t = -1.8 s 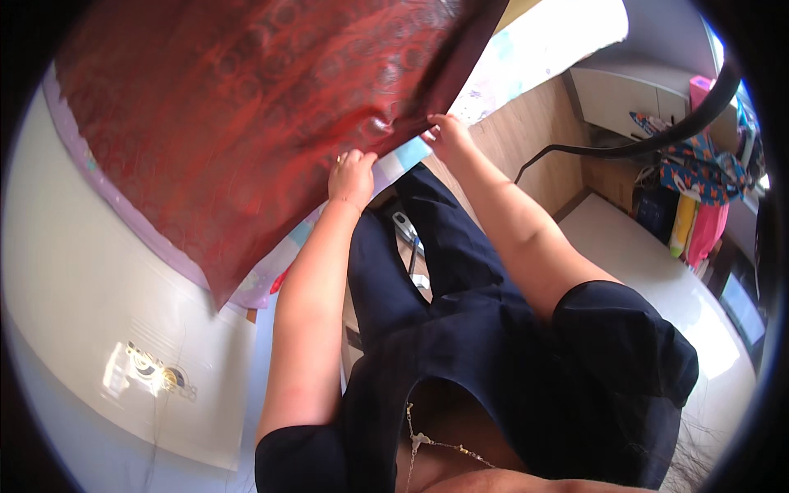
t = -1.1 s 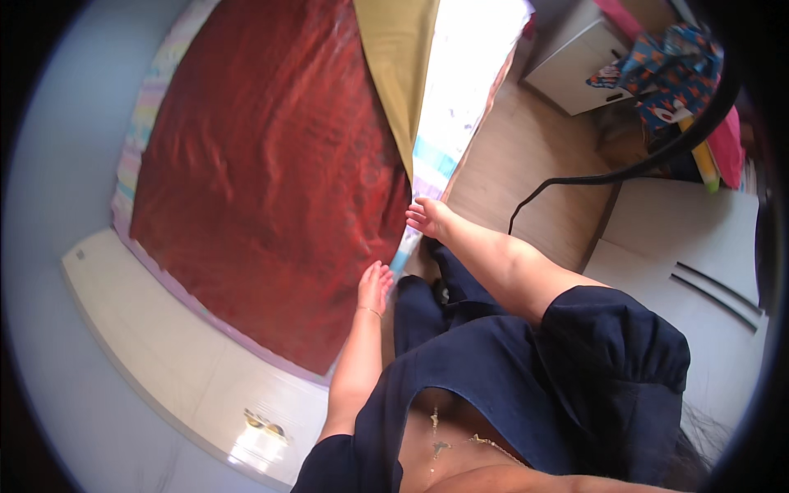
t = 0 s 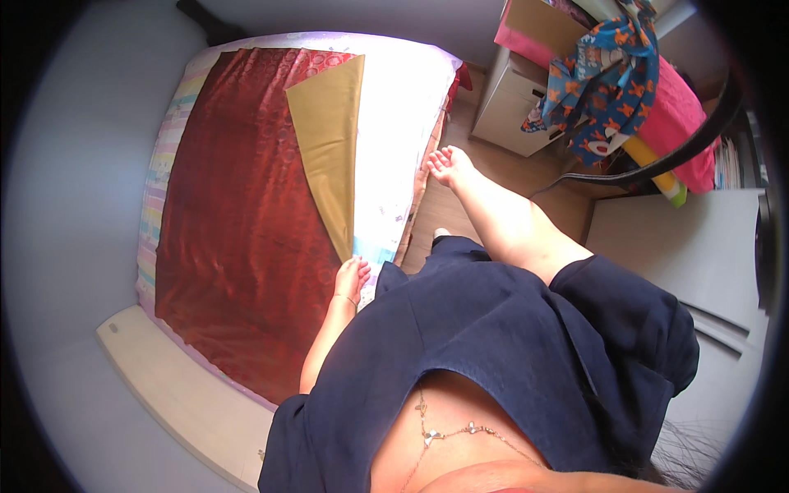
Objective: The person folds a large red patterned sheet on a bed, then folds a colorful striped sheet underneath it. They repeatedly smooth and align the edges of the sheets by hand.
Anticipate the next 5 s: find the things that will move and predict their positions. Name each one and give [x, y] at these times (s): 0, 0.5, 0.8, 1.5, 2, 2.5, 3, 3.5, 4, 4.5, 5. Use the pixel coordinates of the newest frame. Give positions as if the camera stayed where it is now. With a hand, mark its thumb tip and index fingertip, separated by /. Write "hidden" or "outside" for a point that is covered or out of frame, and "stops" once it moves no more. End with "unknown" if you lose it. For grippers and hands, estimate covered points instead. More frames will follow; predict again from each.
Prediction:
pastel striped bedsheet: [392, 166] [392, 166] [392, 166] [391, 154] [391, 150] [393, 144] stops
left hand: [357, 258]/[362, 257] [373, 212]/[376, 214] [408, 194]/[410, 196] [421, 172]/[417, 169] [439, 177]/[435, 173] [420, 165]/[413, 162] [379, 143]/[392, 138] [379, 79]/[408, 70] [502, 56]/[531, 63] [615, 77]/[636, 91] [633, 58]/[654, 71]
right hand: [449, 147]/[442, 149] [442, 119]/[435, 121] [454, 125]/[451, 127] [441, 120]/[443, 121] [448, 110]/[452, 111] [455, 120]/[457, 125] [458, 91]/[448, 95] [572, 83]/[558, 70] [667, 152]/[666, 134] [707, 180]/[709, 166] [716, 151]/[717, 138]

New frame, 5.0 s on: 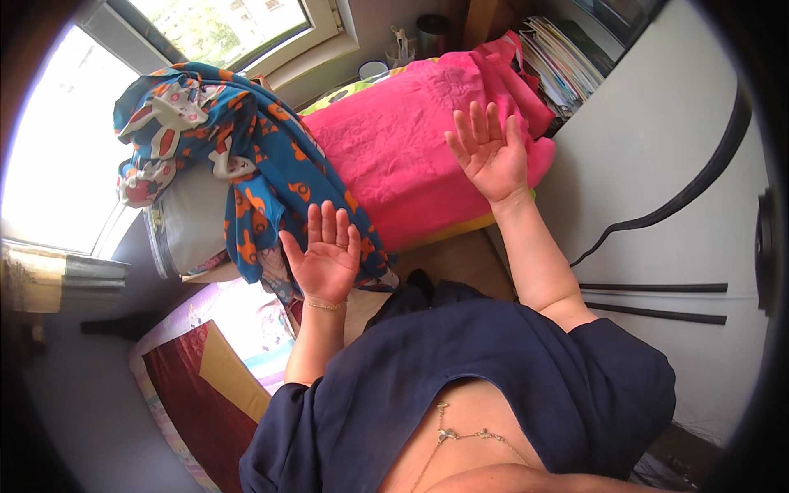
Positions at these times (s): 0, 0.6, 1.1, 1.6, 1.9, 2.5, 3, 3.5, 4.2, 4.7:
left hand: [282, 233]/[312, 205] [285, 215]/[315, 180] [299, 257]/[322, 214] [270, 421]/[264, 393] [284, 478]/[269, 459] [276, 492]/[262, 475] [275, 468]/[267, 457] [281, 444]/[280, 436] [236, 410]/[240, 404] [240, 391]/[244, 397]
right hand: [514, 117]/[496, 105] [432, 82]/[408, 76] [406, 103]/[380, 103] [247, 301]/[229, 325] [205, 339]/[197, 358] [186, 330]/[177, 346] [192, 339]/[189, 353] [224, 350]/[229, 350] [211, 314]/[218, 310] [217, 323]/[218, 312]

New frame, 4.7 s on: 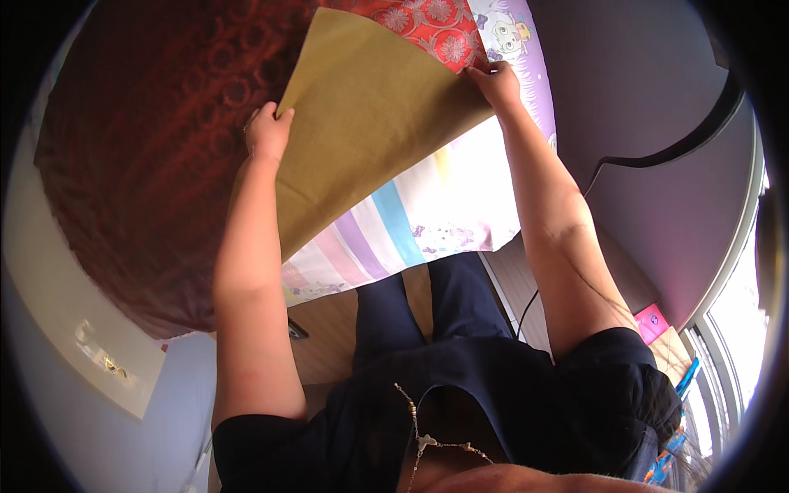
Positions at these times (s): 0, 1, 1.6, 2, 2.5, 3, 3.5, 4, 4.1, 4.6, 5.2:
red patterned sheet with tan backing: [240, 111] [286, 189] [293, 184] [315, 185] [294, 191] [184, 118] [184, 118] [184, 118] [184, 118] [184, 118] [144, 240]
left hand: [292, 112]/[276, 116] [450, 275]/[445, 272] [454, 268]/[452, 265] [447, 274]/[455, 265] [421, 254]/[421, 243] [317, 315]/[315, 305] [282, 374]/[281, 368] [220, 370]/[220, 363] [200, 361]/[202, 354] [167, 347]/[169, 344] [151, 304]/[152, 304]
right hand: [469, 70]/[486, 70] [487, 53]/[494, 50] [486, 28]/[489, 28] [492, 108]/[505, 106] [513, 139]/[521, 134] [369, 194]/[386, 165] [269, 283]/[271, 266] [223, 272]/[222, 260] [220, 264]/[215, 253] [173, 286]/[177, 276] [179, 292]/[183, 283]

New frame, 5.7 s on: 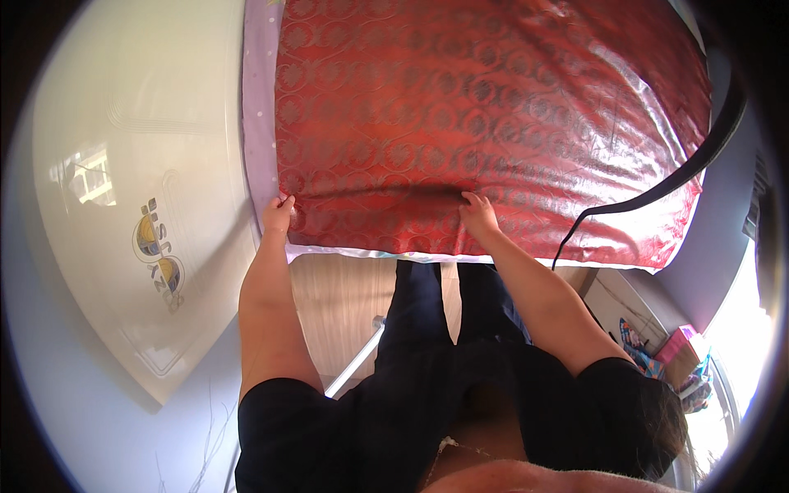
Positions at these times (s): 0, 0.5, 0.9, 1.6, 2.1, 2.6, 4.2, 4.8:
red patterned sheet with tan backing: [487, 111] [481, 121] [480, 122] [481, 69] [488, 58] [544, 82] [544, 82] [517, 157]
pastel striped bedsheet: [407, 256] [369, 255] [383, 260] [594, 263] stops
left hand: [292, 195]/[287, 203] [268, 239]/[267, 245] [270, 246]/[273, 247] [302, 194]/[289, 189] [311, 200]/[292, 202] [401, 170]/[443, 135] [623, 267]/[621, 265] [542, 243]/[537, 245]
right hand: [462, 206]/[465, 190] [436, 248]/[433, 234] [436, 248]/[432, 241] [428, 264]/[424, 259] [429, 239]/[428, 223] [663, 231]/[659, 209] [662, 318]/[667, 310] [641, 261]/[637, 259]

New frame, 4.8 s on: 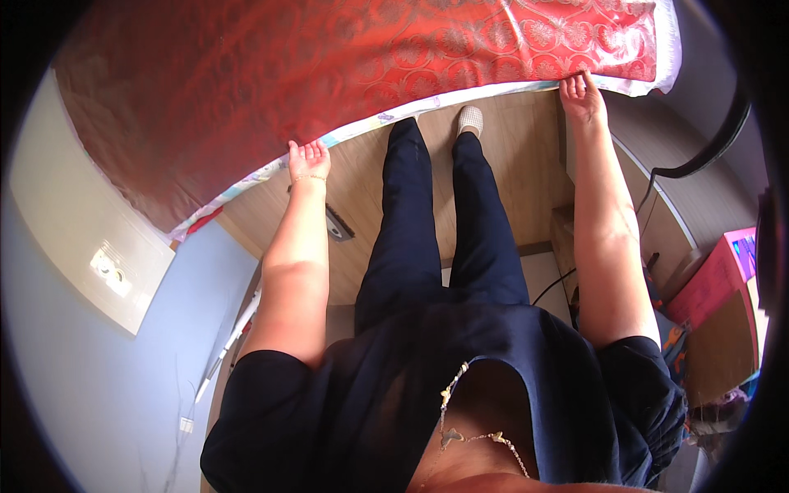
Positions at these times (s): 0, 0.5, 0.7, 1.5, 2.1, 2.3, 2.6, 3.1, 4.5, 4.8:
red patterned sheet with tan backing: [302, 49] [306, 57] [302, 55] [329, 76] [311, 12] outside outside [324, 24] [227, 61] [227, 61]
left hand: [290, 141]/[301, 141] [296, 146]/[302, 148] [300, 141]/[305, 141] [245, 178]/[256, 172] [242, 182]/[261, 172] [283, 155]/[296, 152] [292, 156]/[302, 153] [322, 159]/[327, 151] [197, 256]/[195, 244] [182, 243]/[184, 233]
right hand: [586, 72]/[579, 71] [581, 71]/[580, 70] [580, 70]/[579, 71] [581, 76]/[575, 74] [584, 73]/[584, 76] [618, 74]/[612, 75] [618, 83]/[618, 83] [586, 62]/[573, 60] [189, 187]/[193, 188] [214, 178]/[216, 184]

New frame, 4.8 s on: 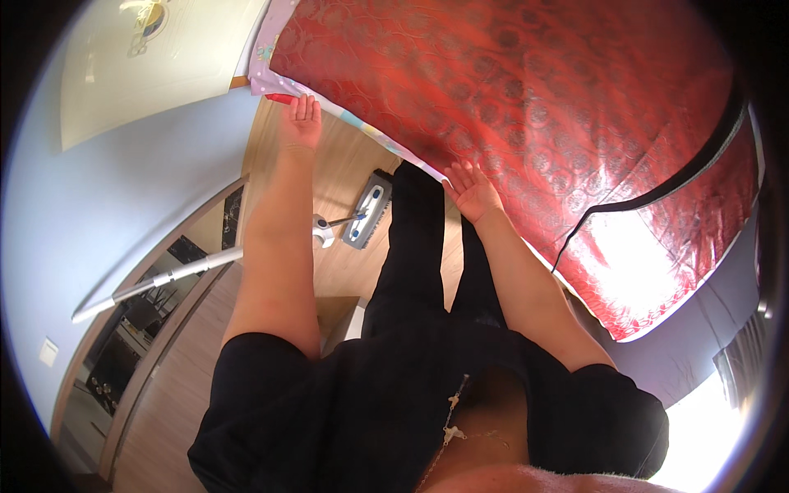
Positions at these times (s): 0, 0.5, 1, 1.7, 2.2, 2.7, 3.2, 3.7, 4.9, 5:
red patterned sheet with tan backing: [542, 105] [511, 101] [513, 107] [507, 113] [594, 63] stops
left hand: [283, 107]/[295, 98] [279, 71]/[284, 74] [284, 76]/[282, 79] [335, 121]/[341, 128] [357, 98]/[379, 102] [553, 108]/[577, 145] [642, 269]/[637, 281] [640, 341]/[634, 343] [624, 350]/[631, 341] [626, 355]/[633, 347]
right hand: [477, 164]/[465, 165] [455, 173]/[447, 176] [452, 174]/[446, 174] [479, 175]/[476, 176] [613, 220]/[605, 197] [626, 406]/[640, 404] [600, 431]/[609, 433] [621, 413]/[630, 413] [705, 370]/[710, 368] [705, 373]/[710, 371]

